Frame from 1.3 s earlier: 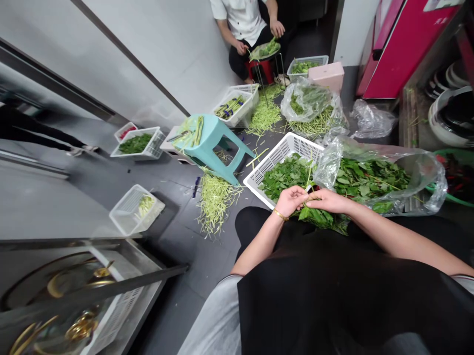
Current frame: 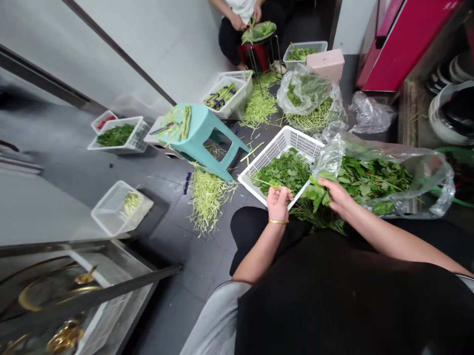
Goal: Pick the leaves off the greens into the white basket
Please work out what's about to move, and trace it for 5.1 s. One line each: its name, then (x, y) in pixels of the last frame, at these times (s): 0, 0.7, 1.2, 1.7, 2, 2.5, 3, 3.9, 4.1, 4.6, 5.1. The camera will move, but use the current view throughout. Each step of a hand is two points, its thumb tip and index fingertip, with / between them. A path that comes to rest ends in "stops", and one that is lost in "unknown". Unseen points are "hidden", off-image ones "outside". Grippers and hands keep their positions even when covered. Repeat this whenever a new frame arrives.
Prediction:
clear plastic bag of leafy greens: (381, 177) (381, 177) (381, 177) (381, 177) (381, 177) (380, 181) (381, 187) (377, 179) stops
leafy green stalk: (280, 187) (297, 196) hidden hidden hidden hidden hidden hidden hidden hidden hidden
long leafy green stalk: hidden hidden hidden hidden hidden (398, 161) (398, 170) (359, 177) (363, 181) (363, 179) (272, 194)
left hand: (288, 188)/(284, 190) (305, 217)/(303, 216) (311, 224)/(307, 225) (305, 224)/(305, 221) (332, 214)/(330, 215) (346, 192)/(345, 195) (348, 194)/(349, 194) (337, 190)/(333, 188) (344, 192)/(338, 191) (339, 194)/(332, 194) (271, 187)/(274, 189)
right hand: (314, 182)/(315, 183) (308, 183)/(303, 179) (335, 203)/(331, 203) (321, 170)/(318, 169) (389, 184)/(388, 183) (420, 170)/(419, 173) (473, 192)/(473, 198) (369, 198)/(360, 190) (358, 189)/(353, 189) (396, 175)/(385, 162) (344, 127)/(340, 131)

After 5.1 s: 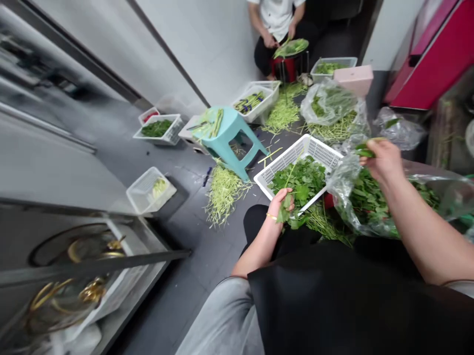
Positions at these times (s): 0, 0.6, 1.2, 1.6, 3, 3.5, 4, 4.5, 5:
long leafy green stalk: (286, 195) (296, 191) (306, 179) (311, 179) (306, 211) (315, 223) (314, 201) hidden hidden
left hand: (287, 189)/(289, 191) (290, 178)/(296, 184) (297, 188)/(297, 194) (297, 197)/(296, 195) (288, 194)/(292, 199) (314, 229)/(313, 230) (327, 201)/(325, 200) (341, 214)/(341, 213) (349, 207)/(352, 205)
right hand: (363, 140)/(359, 143) (295, 174)/(296, 173) (294, 190)/(293, 188) (294, 189)/(296, 186) (301, 214)/(315, 214) (323, 221)/(326, 225) (381, 196)/(377, 202) (395, 191)/(395, 191) (431, 187)/(429, 183)

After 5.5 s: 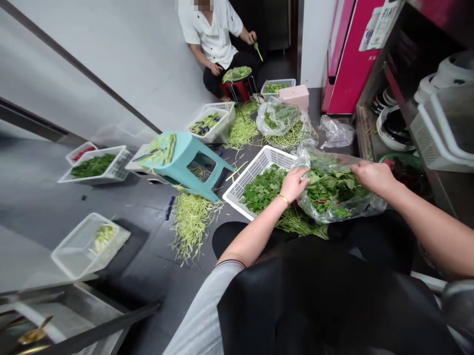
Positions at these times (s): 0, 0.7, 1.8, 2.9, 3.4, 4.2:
leafy green stalk: (337, 177) (316, 188) (249, 190) (250, 190) (242, 200) hidden
left hand: (309, 179)/(311, 171) (291, 178)/(293, 173) (246, 195)/(248, 195) (249, 189)/(250, 189) (243, 197)/(242, 198) (251, 205)/(251, 206)
right hand: (360, 171)/(359, 172) (340, 181)/(337, 179) (272, 164)/(277, 170) (253, 183)/(256, 185) (251, 204)/(253, 207) (269, 166)/(272, 166)

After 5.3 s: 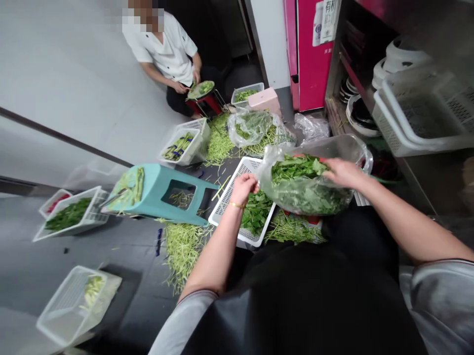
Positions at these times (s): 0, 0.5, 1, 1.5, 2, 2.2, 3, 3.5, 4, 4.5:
clear plastic bag of leafy greens: (311, 177) (307, 186) (303, 190) (305, 193) (310, 189) stops
leafy green stalk: hidden hidden hidden hidden hidden (312, 175) (275, 202) (242, 239) stops
left hand: (257, 178)/(254, 179) (266, 200)/(263, 200) (266, 204)/(266, 197) (274, 212)/(277, 213) (303, 192)/(301, 189) (306, 185)/(305, 187) (265, 230)/(265, 226) (234, 235)/(241, 232) (233, 229)/(239, 220) (229, 235)/(236, 233)
right hand: (325, 173)/(326, 163) (315, 170)/(316, 163) (310, 207)/(304, 200) (323, 170)/(324, 169) (319, 176)/(320, 175) (322, 173)/(321, 173) (274, 205)/(279, 204) (235, 231)/(242, 226) (234, 236)/(240, 231) (246, 216)/(253, 214)

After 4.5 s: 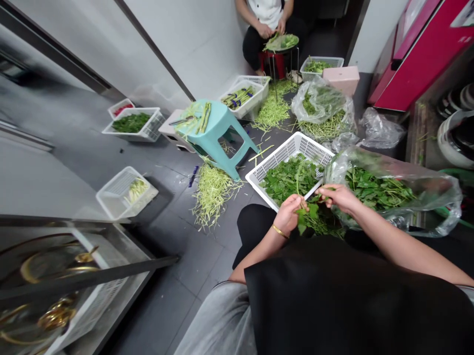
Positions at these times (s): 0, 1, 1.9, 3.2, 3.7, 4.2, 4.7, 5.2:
leafy green stalk: (305, 205) (292, 189) (284, 189) hidden hidden hidden hidden hidden
leafy green stalk: hidden hidden hidden hidden (372, 196) (355, 215) (348, 216) (337, 203)
left hand: (302, 199)/(303, 201) (280, 186)/(279, 187) (281, 188)/(280, 190) (351, 223)/(348, 221) (350, 224)/(348, 223) (366, 218)/(354, 215) (351, 214)/(343, 219) (329, 203)/(326, 209)
right hand: (316, 190)/(318, 191) (298, 179)/(301, 182) (289, 201)/(294, 208) (402, 193)/(403, 190) (382, 192)/(388, 194) (358, 210)/(357, 217) (354, 204)/(345, 202) (365, 199)/(360, 199)

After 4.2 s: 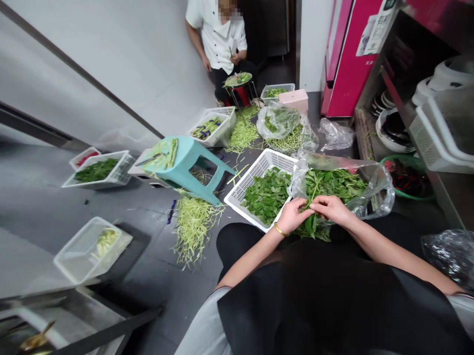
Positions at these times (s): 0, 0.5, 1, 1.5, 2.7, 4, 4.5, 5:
leafy green stalk: (310, 211) (303, 213) (294, 204) (279, 211) (251, 195) (257, 204) hidden hidden
left hand: (317, 211)/(310, 211) (302, 211)/(301, 217) (285, 206)/(287, 212) (278, 203)/(279, 208) (249, 192)/(249, 191) (255, 201)/(256, 201) (279, 224)/(274, 228) (308, 215)/(309, 217)
right hand: (309, 206)/(313, 212) (304, 201)/(300, 201) (313, 195)/(313, 196) (295, 196)/(299, 199) (249, 190)/(252, 192) (255, 206)/(262, 212) (276, 171)/(277, 169) (327, 189)/(327, 191)

